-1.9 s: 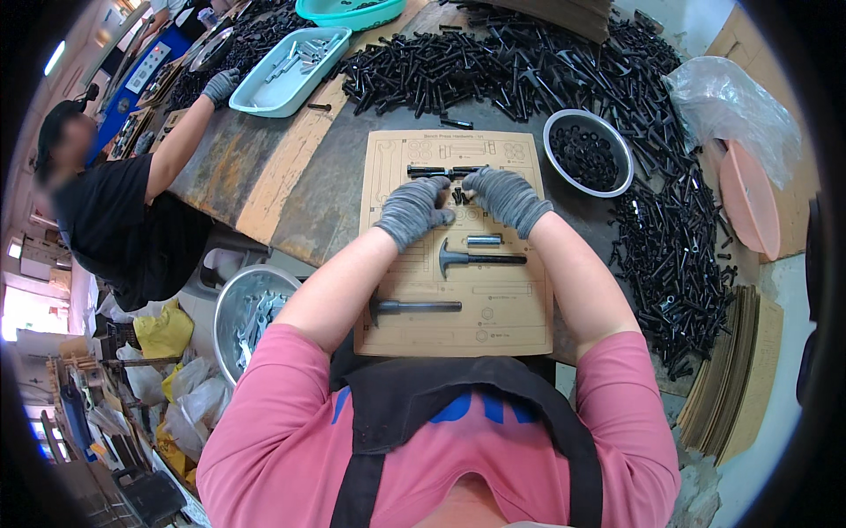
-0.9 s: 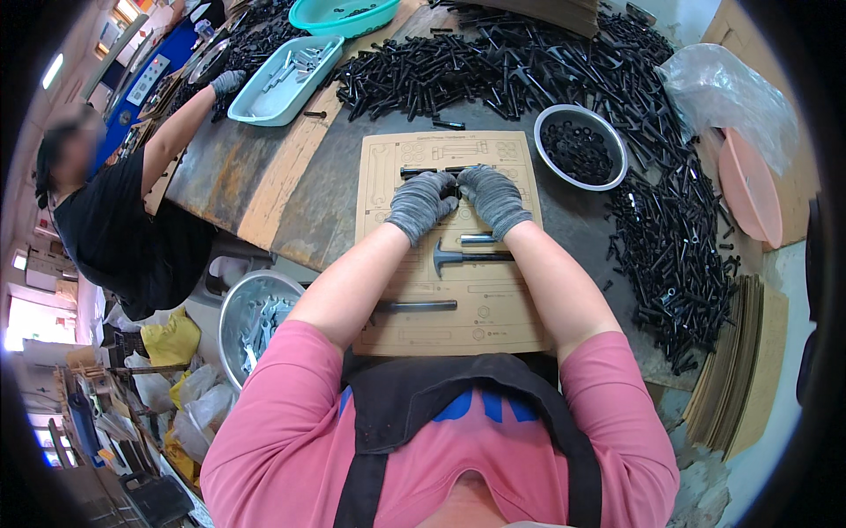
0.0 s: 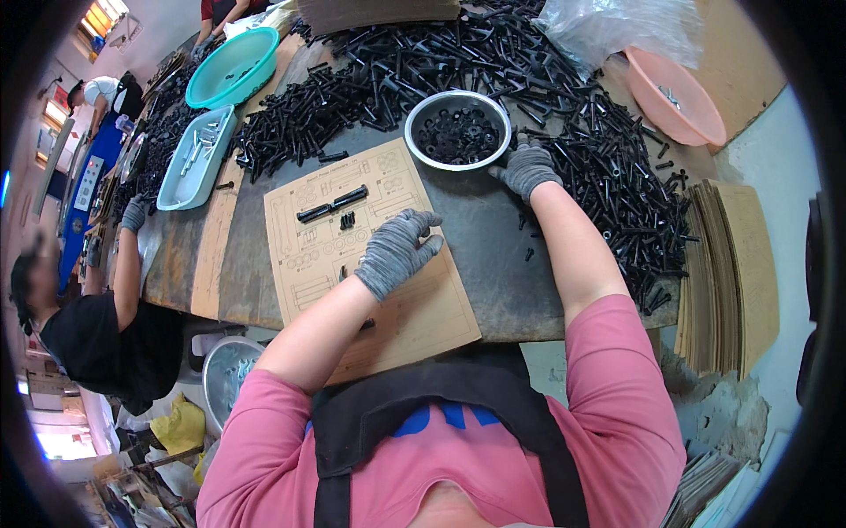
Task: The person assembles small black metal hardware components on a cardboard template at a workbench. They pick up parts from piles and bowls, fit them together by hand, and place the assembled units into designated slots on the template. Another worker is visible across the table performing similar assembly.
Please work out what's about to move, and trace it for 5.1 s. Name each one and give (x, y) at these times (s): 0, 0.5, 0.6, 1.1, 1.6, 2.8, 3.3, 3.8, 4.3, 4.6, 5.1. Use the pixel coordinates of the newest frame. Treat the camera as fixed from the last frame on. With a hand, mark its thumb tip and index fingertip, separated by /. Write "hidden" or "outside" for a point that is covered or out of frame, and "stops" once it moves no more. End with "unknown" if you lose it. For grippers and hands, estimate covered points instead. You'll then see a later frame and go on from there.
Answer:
bunch of small black screws: hidden hidden hidden (496, 207) (351, 226) (319, 233) (315, 234) stops
left hand: (437, 240)/(436, 220) (452, 245)/(454, 226) (459, 244)/(465, 222) (490, 228)/(488, 216) (354, 230)/(354, 221) (322, 247)/(321, 227) (326, 243)/(321, 225) (319, 242)/(315, 220) (321, 254)/(318, 240) (329, 256)/(326, 242) (329, 254)/(325, 239)
right hand: (491, 171)/(504, 144) (505, 247)/(501, 223) (519, 254)/(506, 235) (535, 244)/(537, 234) (495, 258)/(496, 257) (340, 220)/(341, 217) (333, 220)/(331, 218) (389, 250)/(385, 239) (607, 221)/(586, 198) (600, 218)/(583, 193) (589, 184)/(599, 173)

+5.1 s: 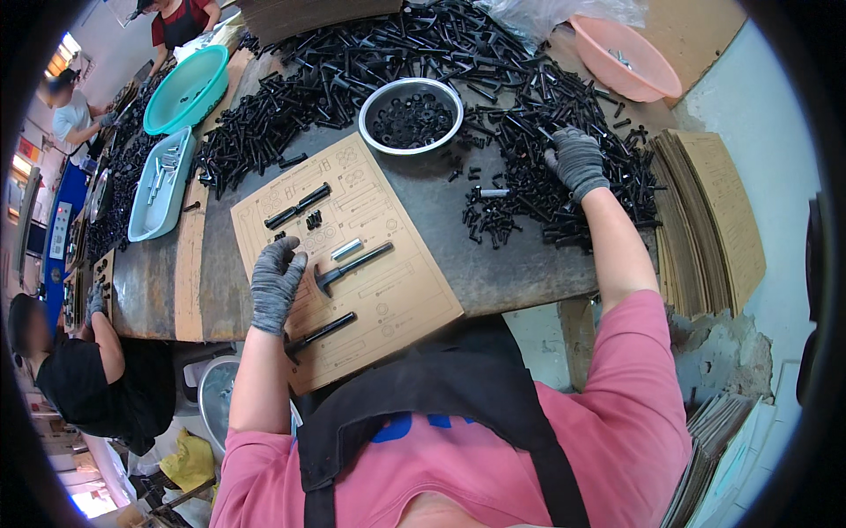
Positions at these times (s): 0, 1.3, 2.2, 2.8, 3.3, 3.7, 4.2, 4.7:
pair of long black bolts: hidden (359, 182) (356, 200) (365, 193) stops
thin black bolt: hidden (387, 197) (363, 222) (371, 214) stops
black hex bolt: hidden hidden hidden hidden hidden (500, 114) (422, 237) (352, 350)
left hand: (301, 256)/(296, 243) (348, 188)/(348, 176) (360, 218)/(355, 199) (356, 206)/(356, 186) (364, 222)/(364, 215) (363, 224)/(361, 219) (293, 276)/(283, 261) (337, 369)/(329, 356)
right hand: (548, 151)/(557, 138) (365, 174)/(356, 172) (373, 223)/(360, 209) (529, 159)/(529, 147) (512, 143)/(516, 132) (510, 130)/(504, 106) (332, 369)/(330, 366) (380, 336)/(381, 329)

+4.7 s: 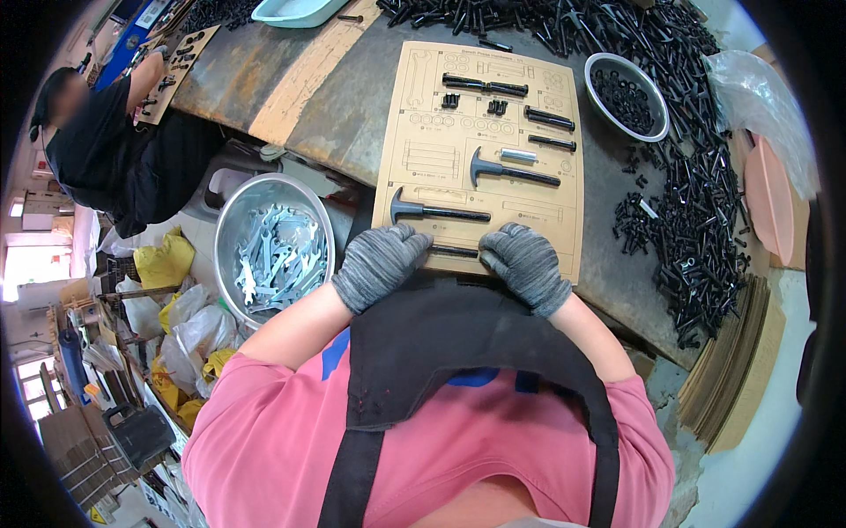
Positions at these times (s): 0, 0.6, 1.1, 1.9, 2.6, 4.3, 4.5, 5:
silver open-end wrench: hidden hidden hidden hidden (432, 163) (589, 371) (611, 422) (612, 340)
silver open-end wrench: hidden hidden hidden hidden hidden (567, 377) (601, 413) hidden
left hand: (421, 258)/(421, 240) (367, 252)/(363, 241) (328, 257)/(315, 249) (295, 267)/(294, 265) (428, 150)/(427, 124) (322, 249)/(311, 240) (304, 248)/(298, 239) (220, 216)/(216, 213)
right hand: (486, 254)/(489, 247) (509, 234)/(507, 225) (500, 232)/(497, 222) (499, 230)/(496, 218) (439, 203)/(427, 196) (582, 395)/(577, 386) (597, 429)/(595, 428) (607, 362)/(594, 350)

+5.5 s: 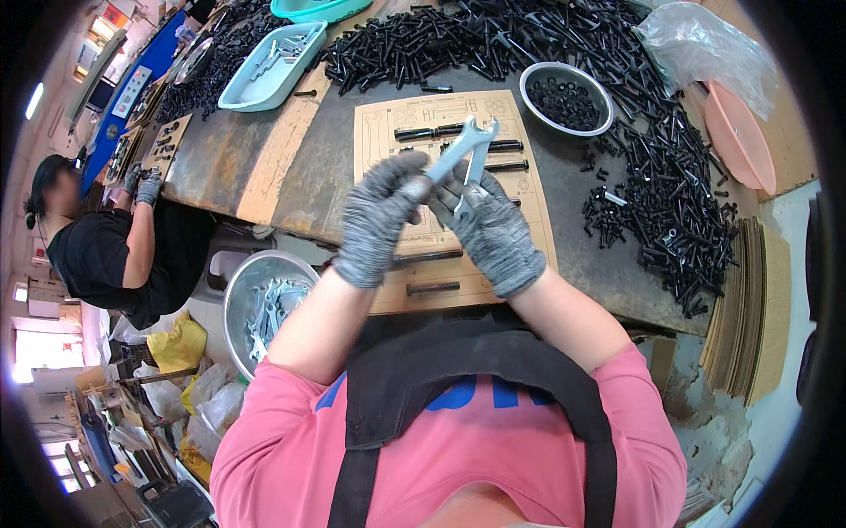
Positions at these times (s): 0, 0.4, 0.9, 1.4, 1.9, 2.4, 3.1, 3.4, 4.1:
silver open-end wrench: (476, 165) (468, 150) (465, 145) (462, 147) (485, 154) (529, 211) (567, 269) (437, 197) (430, 180)
silver open-end wrench: (449, 157) (466, 164) (466, 166) (464, 165) (509, 181) hidden hidden hidden hidden
silver open-end wrench: hidden hidden hidden hidden hidden hidden (257, 309) (296, 237) (430, 174)
left hand: (424, 180)/(423, 162) (449, 195)/(448, 190) (454, 200)/(455, 197) (451, 194)/(454, 197) (418, 215)/(416, 196) (289, 324)/(283, 319) (268, 309)/(265, 307) (309, 232)/(309, 228) (436, 189)/(431, 172)
right hand: (473, 185)/(456, 165) (468, 177)/(449, 158) (471, 181)/(444, 164) (466, 187)/(438, 173) (496, 202)/(488, 200) (593, 373)/(596, 373) (578, 291)/(563, 282) (467, 216)/(449, 208) (442, 215)/(428, 211)

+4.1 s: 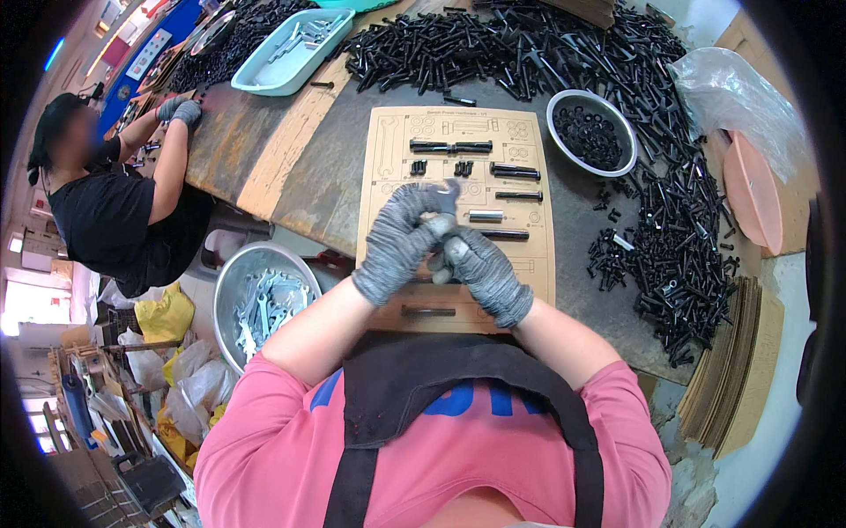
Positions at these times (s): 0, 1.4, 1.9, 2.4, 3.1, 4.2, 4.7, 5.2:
printed cardboard template: (456, 218) (456, 218) (456, 218) (456, 218) (456, 218) (456, 219) (454, 216) (344, 209)
bunch of small black screws: (463, 169) (463, 169) (463, 169) (463, 169) (463, 169) (463, 169) (461, 169) (351, 161)
bunch of small black screws: (419, 168) (419, 168) (419, 168) (419, 168) (419, 168) (419, 168) (415, 168) (315, 158)
pair of long black bolts: (516, 172) (516, 172) (516, 172) (516, 172) (516, 172) (516, 172) (512, 174) (403, 167)
thin black bolt: (518, 195) (518, 195) (518, 195) (518, 195) (518, 195) (518, 195) (516, 199) (398, 191)
black hex bolt: (428, 312) (428, 312) (428, 312) (428, 312) (428, 312) (428, 312) (421, 310) (289, 283)
silver open-end wrench: (446, 218) (387, 139) (386, 146) (386, 146) (386, 146) (386, 146) (384, 145) (296, 137)
silver open-end wrench: (447, 211) (387, 139) (386, 146) (386, 146) (386, 146) (386, 146) (384, 145) (296, 137)
bunch of black washers: hidden (582, 120) (431, 125) (420, 127) (422, 125) (423, 124) (421, 125) (334, 119)
left hand: (447, 215)/(445, 196) (391, 152)/(380, 148) (371, 141)/(369, 134) (397, 122)/(396, 112) (416, 127)/(414, 121) (348, 211)/(341, 196) (357, 310)/(356, 303) (258, 289)/(270, 278)
right hand: (449, 241)/(435, 232) (580, 123)/(578, 109) (439, 128)/(434, 120) (438, 122)/(435, 118) (433, 133)/(434, 127) (553, 249)/(550, 227) (542, 251)/(533, 226) (438, 253)/(420, 228)

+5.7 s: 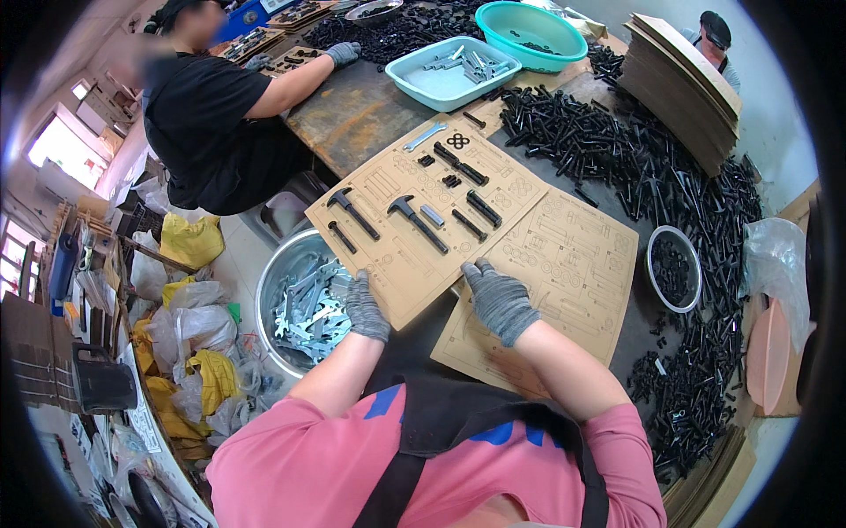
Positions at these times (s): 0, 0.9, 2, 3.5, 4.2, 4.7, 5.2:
printed cardboard template: (423, 214) (349, 159) (360, 156) stops
bunch of small black screws: (451, 181) (368, 136) (376, 133) stops
bunch of small black screws: (426, 161) (352, 122) (360, 120) stops
pair of long black bolts: (484, 209) (392, 154) stops
thin black bolt: (469, 226) (378, 167) stops
black hex bolt: (341, 236) (280, 185) (290, 182) stops
silver open-end wrench: (424, 136) (355, 106) stops
silver open-end wrench: (424, 136) (355, 106) stops
bunch of black washers: (457, 141) (382, 106) stops
handful of black bolts: hidden hidden (553, 151) (559, 253) (562, 236) stops
left hand: (361, 269)/(368, 262) (291, 207)/(294, 208) (581, 180)/(558, 150) (550, 245)/(554, 236) (547, 224)/(547, 214) (534, 234)/(548, 224) (538, 232)/(549, 221)
right hand: (480, 292)/(468, 267) (582, 310)/(581, 288) (567, 298)/(566, 287) (564, 261)/(561, 256) (595, 240)/(594, 219) (576, 259)/(577, 246) (584, 258)/(584, 242)

